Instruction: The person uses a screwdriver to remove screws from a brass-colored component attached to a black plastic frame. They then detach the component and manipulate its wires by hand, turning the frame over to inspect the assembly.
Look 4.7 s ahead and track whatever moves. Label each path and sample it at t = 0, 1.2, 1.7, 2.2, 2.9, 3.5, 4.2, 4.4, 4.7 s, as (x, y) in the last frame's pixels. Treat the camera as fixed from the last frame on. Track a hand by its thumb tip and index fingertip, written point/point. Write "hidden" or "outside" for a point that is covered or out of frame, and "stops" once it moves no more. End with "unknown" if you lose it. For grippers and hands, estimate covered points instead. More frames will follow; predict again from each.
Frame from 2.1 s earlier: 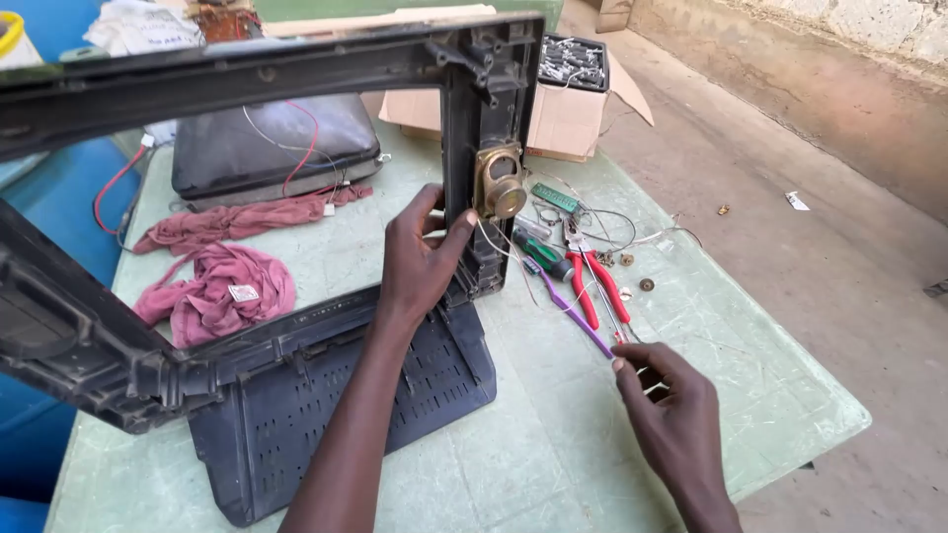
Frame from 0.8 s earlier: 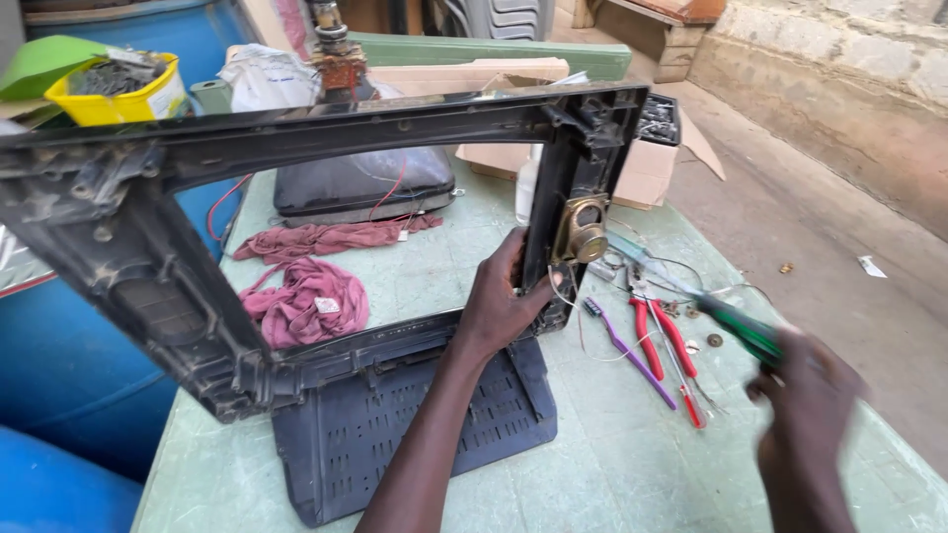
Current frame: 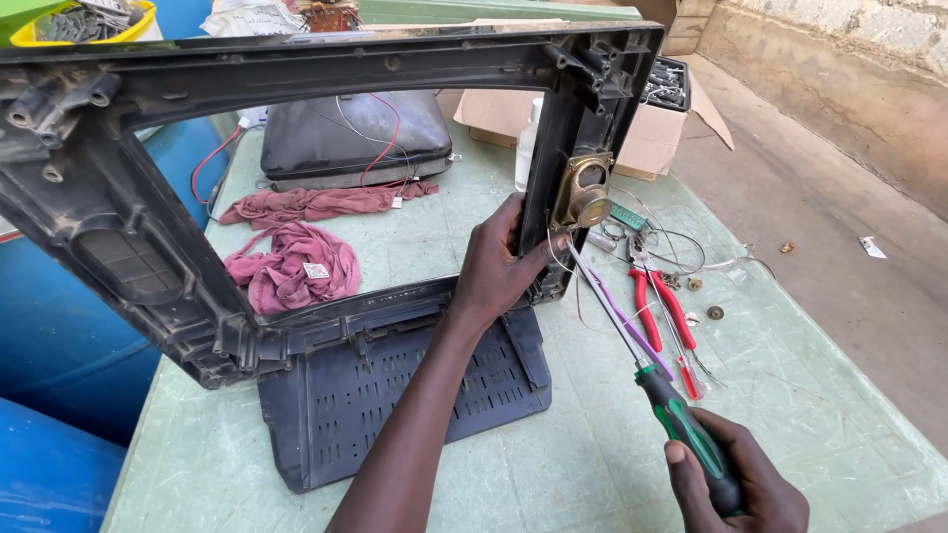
green and black screwdriver: (652, 385) (630, 373) (651, 382) (669, 390) (645, 371) (640, 367) (632, 366) stops
left hand: (567, 236)/(561, 198) (562, 233)/(555, 201) (561, 233)/(553, 198) (571, 236)/(555, 200) (557, 234)/(550, 203) (557, 234)/(551, 206) (557, 233)/(549, 201) (560, 233)/(550, 203) (553, 233)/(540, 200)
right hand: (673, 441)/(682, 420) (662, 425)/(656, 418) unknown

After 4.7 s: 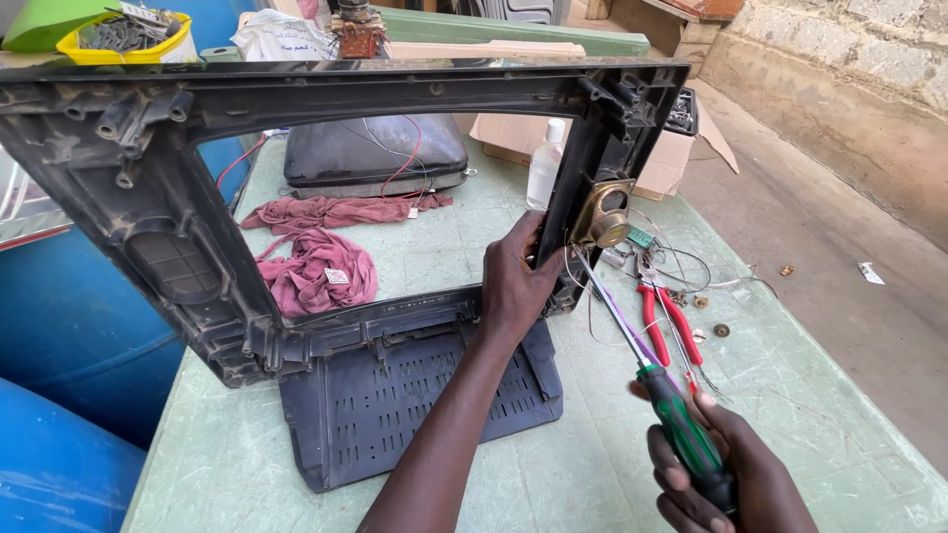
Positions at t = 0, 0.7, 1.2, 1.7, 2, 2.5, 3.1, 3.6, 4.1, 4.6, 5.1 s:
right hand: (680, 405)/(637, 387) (658, 413)/(676, 393) (663, 411)/(682, 393) (675, 413)/(659, 388) (666, 409)/(677, 376) (654, 410)/(661, 407) (677, 388)/(617, 402) (708, 400)/(659, 382) (707, 404)/(673, 391) (682, 404)/(695, 389) (662, 417)/(681, 401)

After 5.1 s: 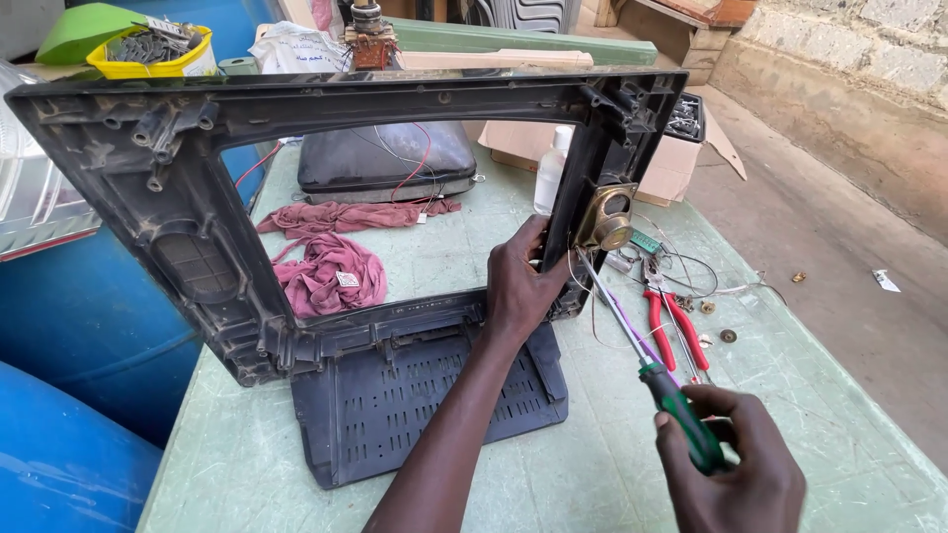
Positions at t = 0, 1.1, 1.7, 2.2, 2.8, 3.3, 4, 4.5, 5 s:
green and black screwdriver: (653, 375) (651, 376) (644, 375) (634, 365) (645, 370) (643, 373) (656, 372) (653, 367) (646, 370)
left hand: (579, 249)/(572, 228) (580, 249)/(571, 225) (580, 248)/(569, 223) (579, 246)/(566, 223) (577, 250)/(557, 212) (595, 237)/(565, 180) (630, 231)/(590, 198) (609, 225)/(592, 196) (584, 226)/(585, 195)
right hand: (662, 418)/(681, 403) (654, 418)/(676, 398) (636, 416)/(667, 380) (661, 390)/(640, 402) (679, 395)/(642, 380) (641, 415)/(652, 377) (655, 404)/(669, 373) (675, 406)/(658, 375) (653, 398)/(652, 380)

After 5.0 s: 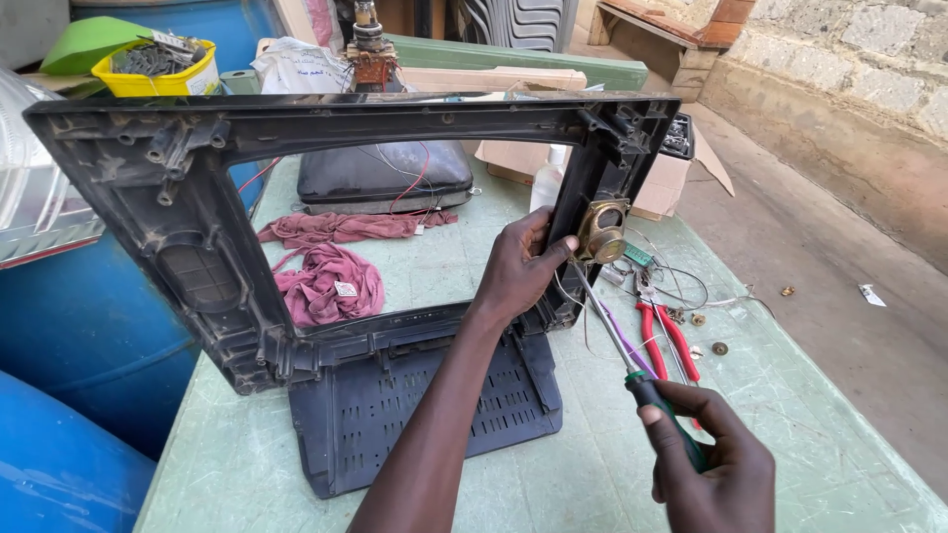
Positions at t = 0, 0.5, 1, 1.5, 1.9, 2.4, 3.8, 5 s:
green and black screwdriver: (638, 382) (640, 379) (637, 381) (640, 385) (636, 384) (652, 385) (738, 325) (757, 297)
left hand: (578, 241)/(579, 211) (578, 238)/(581, 209) (584, 240)/(582, 203) (623, 248)/(586, 208) (620, 250)/(588, 212) (618, 249)/(582, 200) (623, 199)/(599, 170) (619, 201)/(597, 172)
right hand: (645, 409)/(645, 392) (670, 403)/(642, 391) (663, 403)/(631, 406) (638, 414)/(648, 379) (640, 408)/(643, 384) (664, 411)/(660, 381) (754, 382)/(771, 340) (827, 361)/(837, 344)

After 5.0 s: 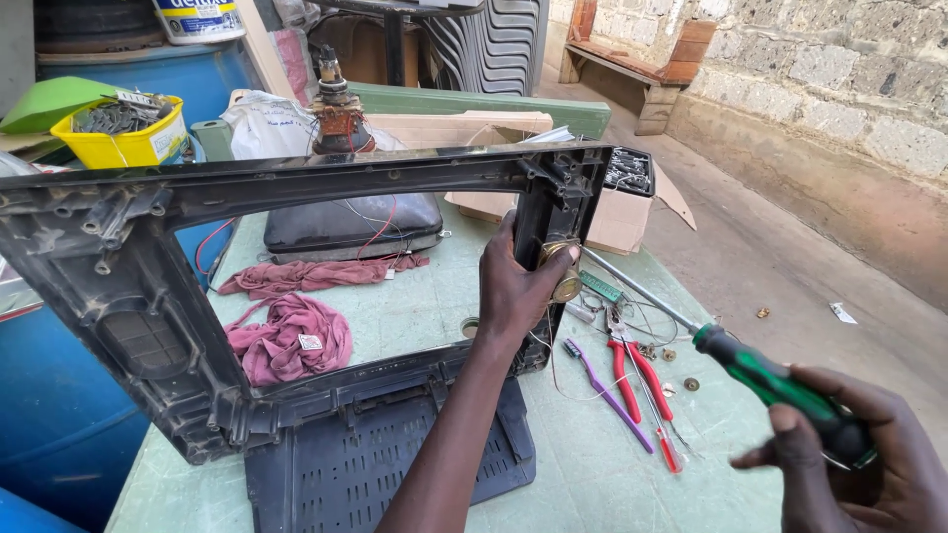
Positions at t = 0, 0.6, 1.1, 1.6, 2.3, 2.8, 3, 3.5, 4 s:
green and black screwdriver: (711, 341) (711, 352) (702, 351) (703, 353) (701, 340) (692, 344) (681, 357) (681, 356) (667, 368)
right hand: (781, 405)/(789, 386) (796, 398)/(812, 373) (764, 425)/(830, 403) (780, 409)/(790, 400) (779, 394)/(810, 402) (761, 404)/(797, 379) (752, 405)/(752, 393) (740, 395)/(734, 375) (716, 401)/(678, 389)

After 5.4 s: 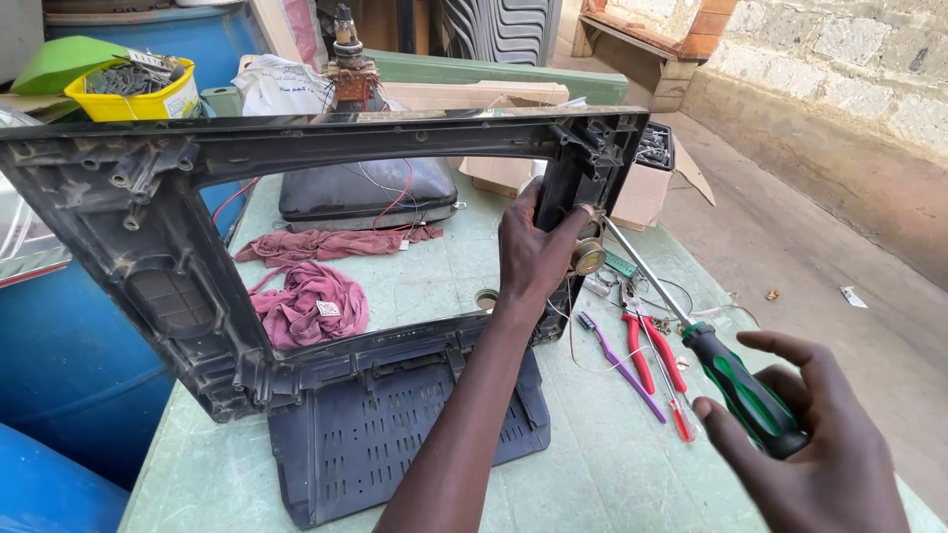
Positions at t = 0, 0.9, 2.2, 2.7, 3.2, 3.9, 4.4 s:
green and black screwdriver: (699, 338) (698, 346) (700, 371) (675, 367) (674, 348) (690, 309) (679, 306)
left hand: (588, 205)/(579, 185) (589, 209)/(569, 186) (571, 230)/(579, 183) (582, 237)/(585, 195) (580, 237)/(583, 200) (576, 229)/(575, 200) (571, 226)/(570, 197)
right hand: (709, 394)/(728, 350) (711, 386)/(715, 346) (724, 423)/(715, 372) (690, 424)/(692, 371) (696, 402)/(732, 353) (778, 355)/(788, 331) (732, 367)/(795, 325)

